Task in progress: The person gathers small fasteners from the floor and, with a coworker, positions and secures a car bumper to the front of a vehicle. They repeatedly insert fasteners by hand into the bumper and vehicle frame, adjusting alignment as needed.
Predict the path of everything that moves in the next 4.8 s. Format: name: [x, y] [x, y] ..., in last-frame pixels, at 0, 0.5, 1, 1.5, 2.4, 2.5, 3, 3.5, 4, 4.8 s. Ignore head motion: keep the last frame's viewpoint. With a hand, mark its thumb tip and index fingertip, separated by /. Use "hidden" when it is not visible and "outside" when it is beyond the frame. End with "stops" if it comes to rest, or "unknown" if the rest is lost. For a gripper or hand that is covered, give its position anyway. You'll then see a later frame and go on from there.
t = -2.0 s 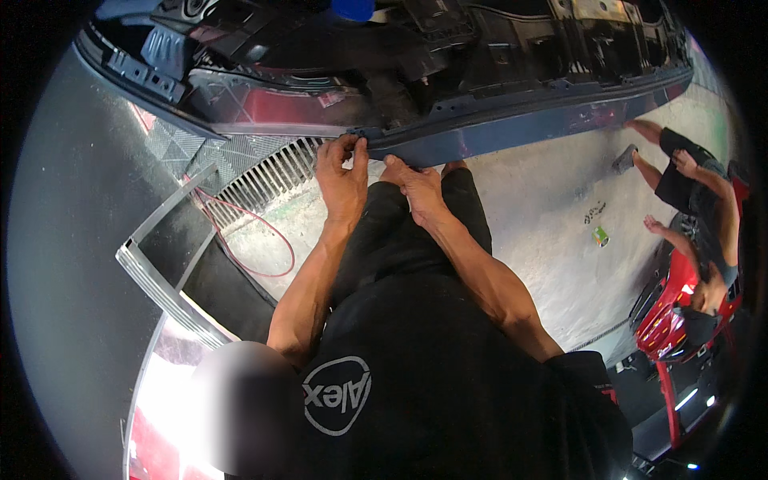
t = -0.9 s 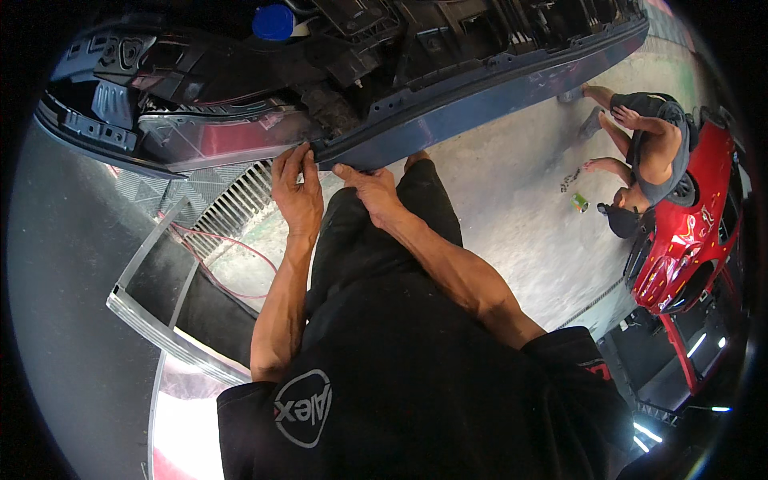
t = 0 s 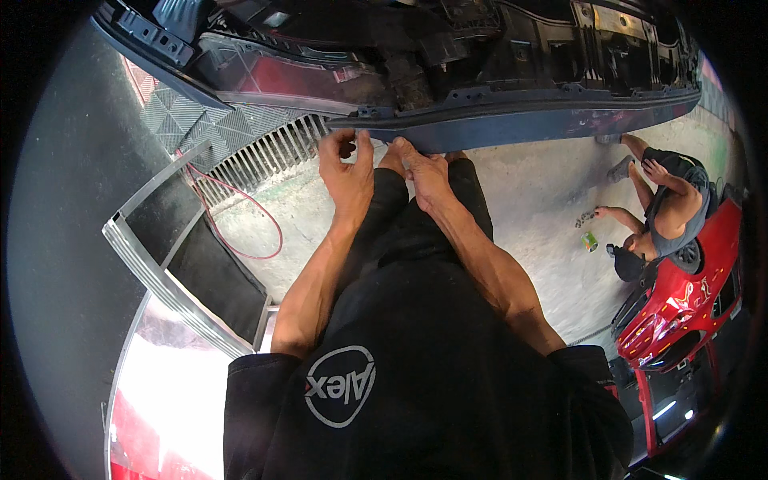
blue car bumper: [518, 125] [529, 124] [530, 120] [554, 114] [568, 103] [572, 103] [601, 110] [601, 110] [601, 110] [606, 117]
small black fastener clip: [353, 139] hidden hidden hidden hidden hidden [525, 178] [624, 193] [655, 157] [643, 104]
left hand: [366, 134]/[354, 134] [378, 118]/[371, 116] [371, 119]/[364, 112] [364, 118]/[362, 111] [354, 117]/[358, 108] [359, 115]/[361, 102] [531, 185]/[532, 171] [624, 193]/[625, 189] [651, 157]/[652, 150] [619, 114]/[613, 92]
right hand: [397, 140]/[399, 143] [395, 141]/[397, 140] [385, 141]/[404, 136] [394, 142]/[414, 136] [373, 135]/[378, 130] [380, 137]/[382, 133] [525, 176]/[519, 162] [627, 198]/[620, 186] [659, 164]/[655, 156] [645, 110]/[645, 105]

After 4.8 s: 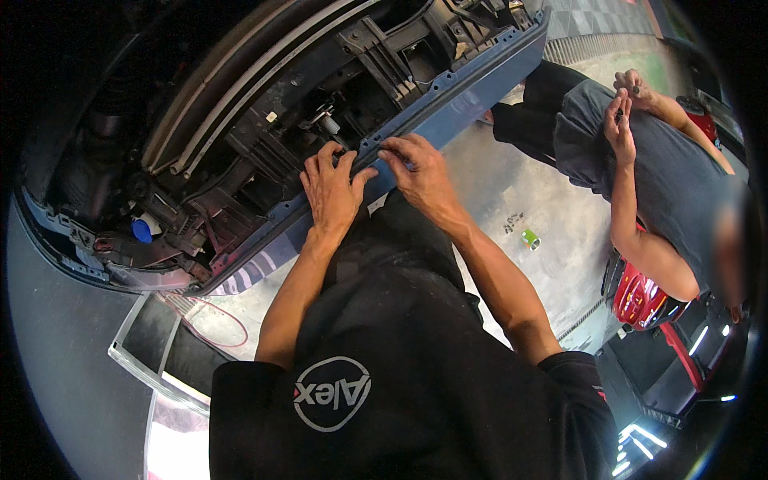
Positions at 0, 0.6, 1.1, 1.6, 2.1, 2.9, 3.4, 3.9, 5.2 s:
blue car bumper: [382, 172] [376, 179] [371, 177] [368, 176] [369, 174] [409, 153] [418, 144] [435, 140] [468, 163]
small black fastener clip: [380, 146] [365, 144] [365, 144] [364, 143] hidden hidden hidden hidden hidden
left hand: [370, 173]/[353, 153] [363, 174]/[352, 155] [362, 175]/[351, 155] [361, 176]/[352, 154] [359, 178]/[349, 156] [356, 173]/[338, 154] [349, 172]/[331, 153] [352, 165]/[340, 143] [313, 119]/[298, 116]
right hand: [384, 154]/[387, 144] [370, 149]/[367, 139] [369, 154]/[370, 144] [367, 148]/[374, 143] [370, 163]/[370, 147] [355, 159]/[360, 148] [349, 159]/[354, 146] [344, 154]/[349, 143] [442, 206]/[437, 209]

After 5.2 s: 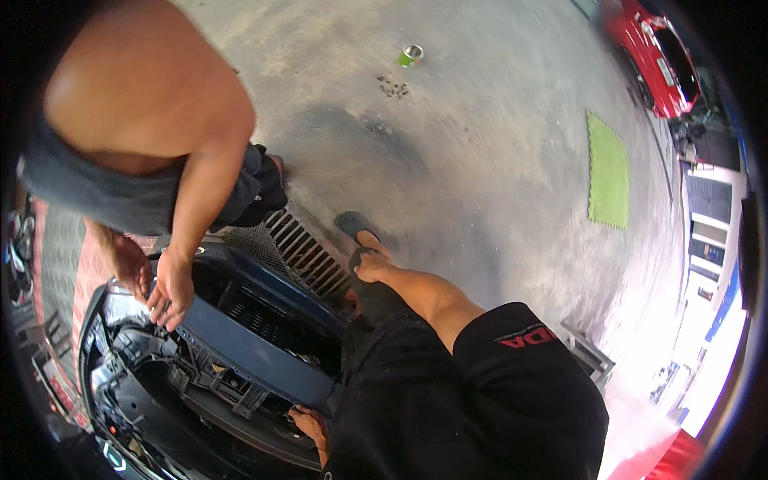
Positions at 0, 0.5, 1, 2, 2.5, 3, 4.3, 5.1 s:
right hand: [355, 268]/[365, 257] [367, 256]/[371, 253] [360, 260]/[365, 252] [374, 257]/[380, 253] [374, 252]/[380, 250] [363, 253]/[368, 249] [375, 252]/[381, 247] [346, 281]/[347, 268]

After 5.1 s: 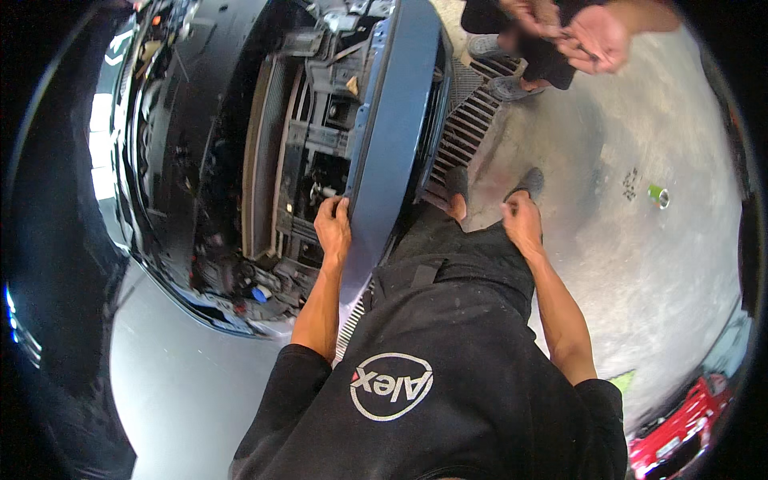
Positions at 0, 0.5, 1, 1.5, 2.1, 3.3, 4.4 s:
blue car bumper: [379, 180] [368, 187] [363, 187] [361, 178] [370, 151] [370, 147] [377, 140]
left hand: [344, 200]/[341, 200] [350, 201]/[349, 199] [358, 197]/[356, 198] [352, 199]/[349, 195] [361, 130]/[359, 128] [365, 116]/[366, 110] [366, 118]/[363, 115]
right hand: [503, 204]/[512, 201] [381, 198]/[410, 188] [379, 199]/[405, 189] [378, 198]/[401, 189] [388, 125]/[401, 128] [386, 128]/[399, 130] [383, 125]/[407, 128]

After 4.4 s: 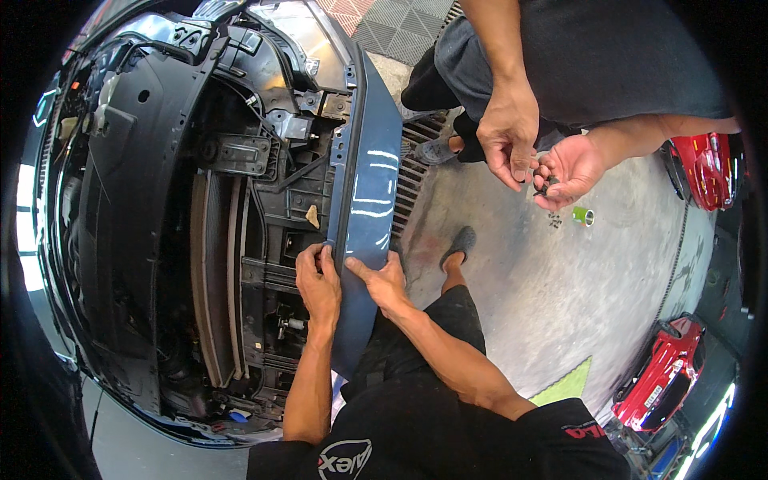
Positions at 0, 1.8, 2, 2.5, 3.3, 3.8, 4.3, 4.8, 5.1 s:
blue car bumper: [358, 294] [369, 273] [368, 271] [356, 276] [353, 335] [355, 339] [352, 338] [354, 328] [351, 330]
left hand: [326, 251]/[321, 246] [332, 267]/[323, 265] [336, 266]/[327, 267] [340, 254]/[325, 253] [358, 264]/[335, 259] [335, 389]/[328, 389] [317, 387]/[308, 390] [313, 379]/[308, 379] [310, 375]/[309, 379]
right hand: [347, 259]/[367, 251] [359, 277]/[364, 263] [357, 274]/[362, 262] [357, 268]/[359, 261] [368, 248]/[372, 247] [364, 235]/[381, 220] [361, 234]/[371, 216] [364, 236]/[383, 221] [357, 247]/[372, 234]

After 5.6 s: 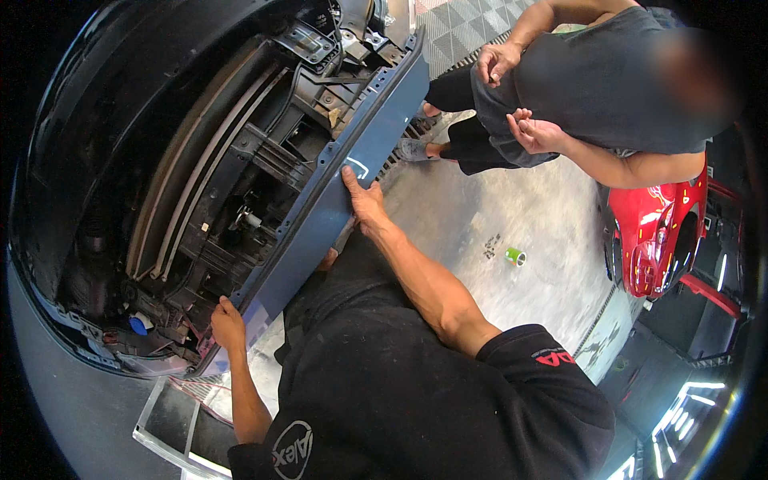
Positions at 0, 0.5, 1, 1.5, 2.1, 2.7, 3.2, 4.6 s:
blue car bumper: [306, 240] [303, 247] [302, 251] [299, 254] [286, 272] [280, 275] [278, 271] [297, 243]
left hand: [224, 295]/[228, 308] [230, 303]/[228, 311] [225, 299]/[229, 311] [233, 298]/[237, 304] [234, 311]/[230, 311] [242, 318]/[238, 315] [256, 305]/[247, 303] [312, 251]/[296, 256]
right hand: [345, 169]/[355, 179] [346, 169]/[348, 182] [350, 168]/[359, 184] [347, 173]/[377, 162] [299, 221]/[289, 218] [311, 227]/[296, 222] [312, 233]/[299, 226] [289, 223]/[294, 217]

